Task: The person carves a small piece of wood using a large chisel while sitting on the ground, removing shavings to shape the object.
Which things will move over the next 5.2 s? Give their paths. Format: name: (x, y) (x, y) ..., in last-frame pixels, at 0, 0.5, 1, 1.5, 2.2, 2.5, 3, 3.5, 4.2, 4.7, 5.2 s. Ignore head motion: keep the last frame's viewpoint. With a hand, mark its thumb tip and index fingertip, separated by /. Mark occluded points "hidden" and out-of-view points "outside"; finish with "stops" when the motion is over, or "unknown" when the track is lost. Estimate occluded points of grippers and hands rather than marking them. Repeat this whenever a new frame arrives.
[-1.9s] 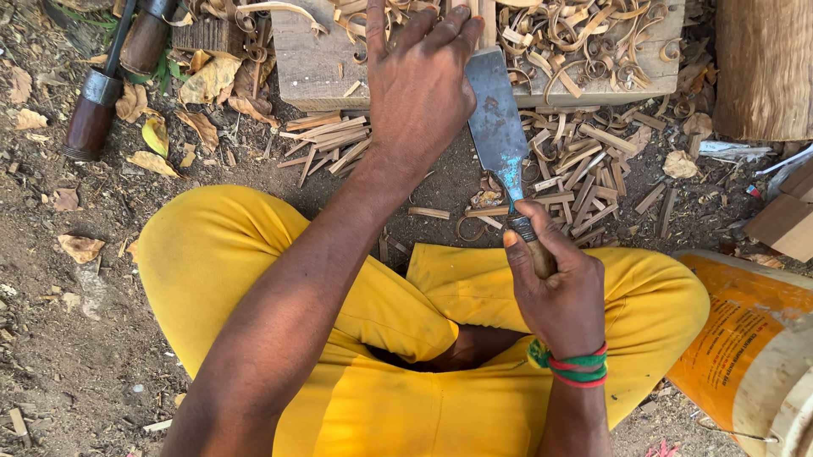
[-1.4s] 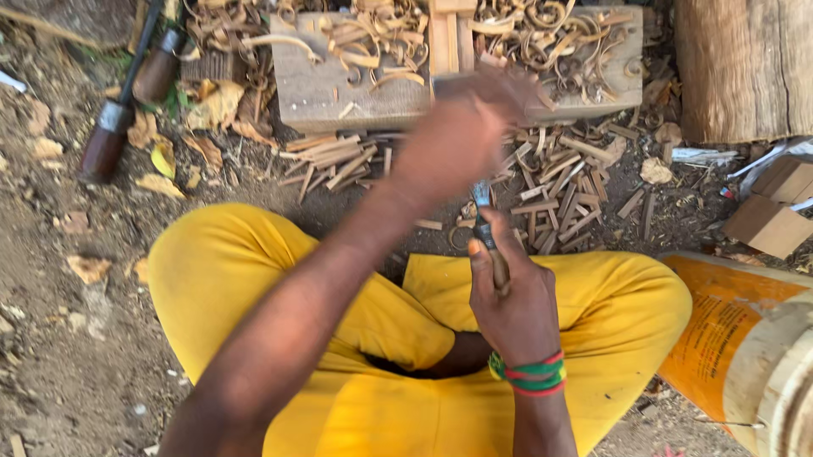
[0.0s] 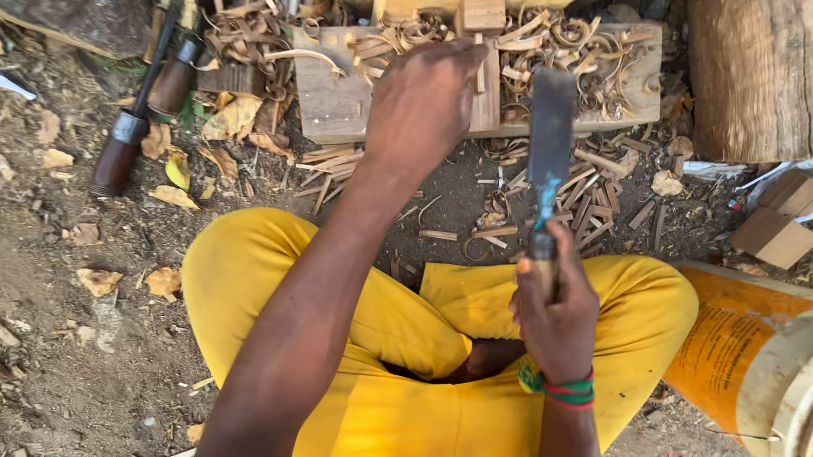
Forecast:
wide flat chisel with wooden handle: (546, 190) (510, 196) (507, 181) (488, 140) (511, 195) (520, 192) (559, 175) (531, 207) (497, 202) (498, 196) (494, 195)
left hand: (460, 76)/(480, 45) (455, 92)/(482, 69) (483, 142)/(492, 127) (485, 115)/(492, 88) (451, 100)/(476, 78) (460, 94)/(473, 85) (463, 97)/(480, 84) (459, 91)/(484, 79) (451, 97)/(482, 74) (456, 101)/(482, 74) (456, 106)/(480, 76)
right hand: (520, 260)/(544, 217) (501, 266)/(518, 230) (495, 252)/(509, 212) (478, 208)/(494, 170) (497, 261)/(516, 228) (504, 256)/(527, 221) (532, 237)/(560, 200) (515, 276)/(538, 237) (487, 270)/(509, 236) (487, 269)/(508, 234) (486, 265)/(502, 227)

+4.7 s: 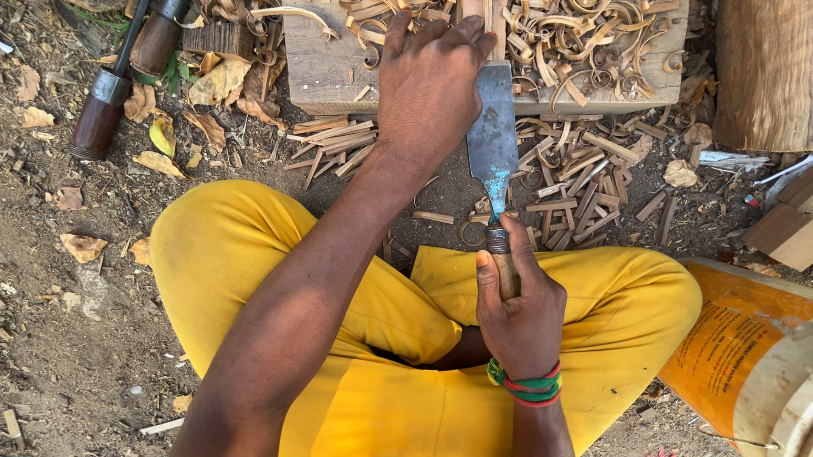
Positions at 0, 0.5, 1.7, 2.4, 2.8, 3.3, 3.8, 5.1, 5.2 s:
wide flat chisel with wooden handle: (495, 178) (492, 176) (551, 185) (504, 194) (505, 194) (506, 190) (494, 183) stops
left hand: (456, 73)/(485, 43) (455, 78)/(482, 44) (439, 49)/(463, 20) (472, 75)/(482, 57) (478, 76)/(483, 60) (454, 78)/(484, 52) stops
right hand: (480, 255)/(505, 219) (480, 251)/(499, 212) (514, 254)/(541, 212) (487, 267)/(509, 226) (487, 266)/(511, 223) (487, 260)/(510, 224) (478, 257)/(498, 222) stops

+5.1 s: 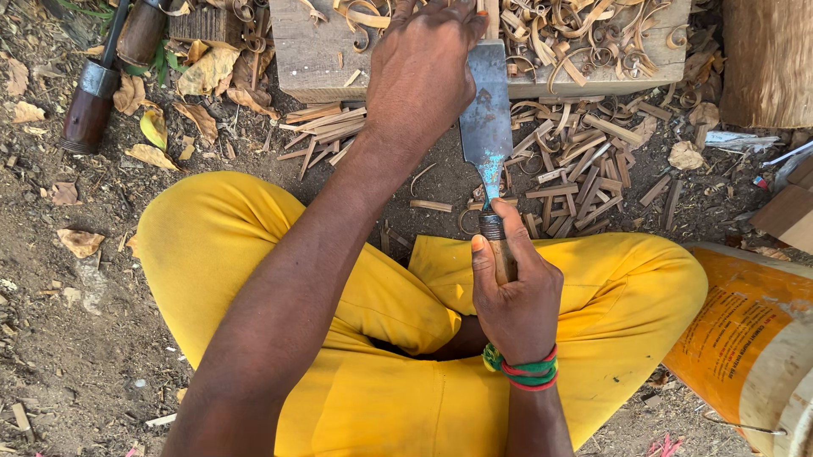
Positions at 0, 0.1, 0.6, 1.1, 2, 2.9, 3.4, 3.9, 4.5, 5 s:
wide flat chisel with wooden handle: (489, 160) (489, 161) (498, 160) (505, 157) (516, 127) (506, 164) (501, 160) (480, 101) (555, 158) (506, 170)
left hand: (449, 58)/(479, 19) (450, 58)/(479, 21) (451, 62)/(478, 21) (447, 52)/(474, 11) (454, 2)/outside (462, 52)/(477, 8) (447, 39)/outside (473, 93)/(483, 54) (428, 41)/outside (453, 50)/(478, 16)
right hand: (475, 237)/(495, 203) (475, 237)/(497, 202) (490, 233)/(508, 199) (501, 224)/(519, 193) (503, 196)/(522, 157) (494, 239)/(516, 203) (490, 232)/(505, 195) (473, 192)/(493, 145) (515, 240)/(552, 187) (493, 245)/(515, 207)

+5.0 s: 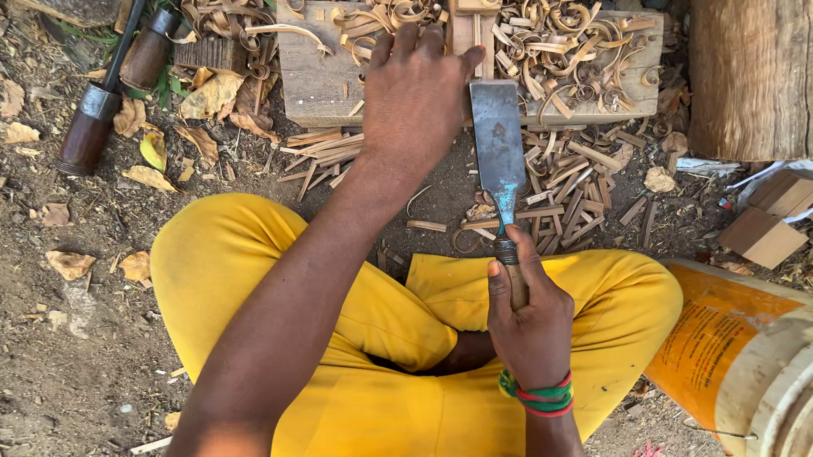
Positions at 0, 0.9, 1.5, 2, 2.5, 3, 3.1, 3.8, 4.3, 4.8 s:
wide flat chisel with wooden handle: (503, 192) (496, 163) (538, 174) (506, 191) (494, 165) (486, 118) (496, 123) (540, 188) (516, 189) (504, 185)
left hand: (452, 81)/(475, 52) (483, 149)/(479, 116) (434, 85)/(463, 47) (456, 74)/(480, 46) (477, 104)/(483, 84) (477, 84)/(485, 69) (465, 73)/(487, 43) (466, 90)/(484, 61) (436, 78)/(490, 20) (450, 84)/(482, 9)
right hand: (492, 262)/(512, 226) (480, 239)/(497, 193) (508, 239)/(528, 197) (494, 260)/(512, 221) (483, 235)/(496, 189) (472, 194)/(488, 144) (488, 198)/(502, 150) (520, 257)/(537, 223) (503, 258)/(522, 222) (495, 254)/(511, 220)

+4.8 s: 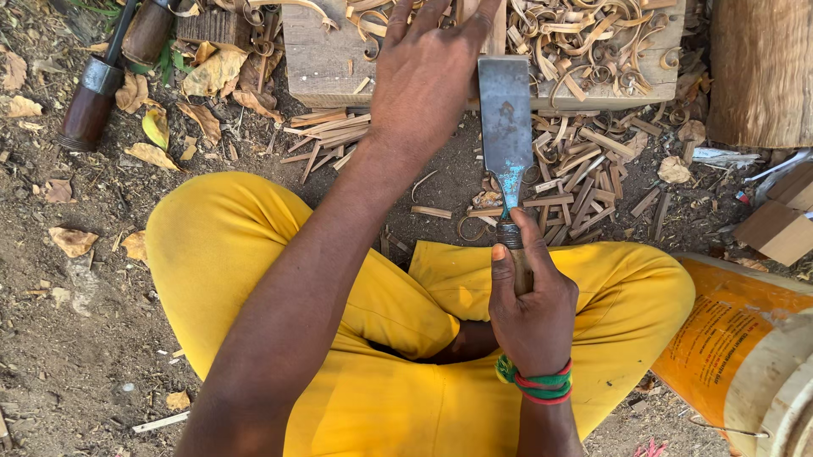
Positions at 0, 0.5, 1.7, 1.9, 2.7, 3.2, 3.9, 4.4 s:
wide flat chisel with wooden handle: (509, 174) (499, 158) (547, 229) (540, 209) (535, 195) stops
small thin wooden strip: (485, 19) (480, 21) hidden hidden (497, 35) (487, 32) outside hidden
left hand: (456, 68)/outside (467, 86)/(501, 30) (485, 38)/(493, 17) (498, 43)/(512, 25) (493, 20)/outside (487, 54)/outside (457, 15)/(449, 9) (483, 35)/(478, 11)
right hand: (497, 246)/(516, 211) (484, 231)/(498, 191) (527, 276)/(538, 239) (521, 263)/(532, 230) (510, 252)/(526, 218) stops

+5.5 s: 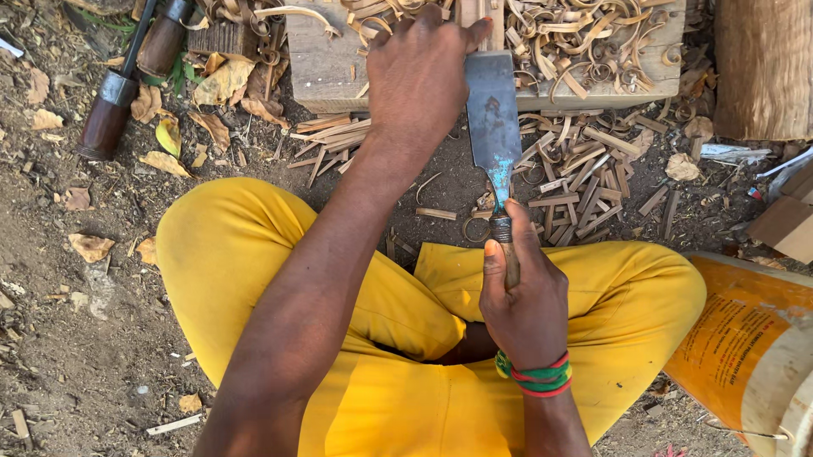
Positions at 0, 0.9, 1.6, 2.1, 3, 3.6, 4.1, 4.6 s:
wide flat chisel with wooden handle: (498, 169) (480, 116) (536, 227) (533, 229) (595, 248) (710, 293) (697, 276) (694, 273)
left hand: (452, 51)/(483, 23) (454, 64)/(471, 23) (488, 8)/outside (491, 34)/outside (349, 139)/(372, 126) (540, 198)/(537, 189) (570, 175)/(583, 157) (555, 185)/(595, 162)
right hand: (489, 242)/(511, 200) (459, 185)/(477, 139) (534, 276)/(540, 237) (561, 270)/(534, 248) (588, 298)/(591, 253) (671, 336)/(701, 294) (666, 324)/(686, 284) (667, 324)/(685, 282)

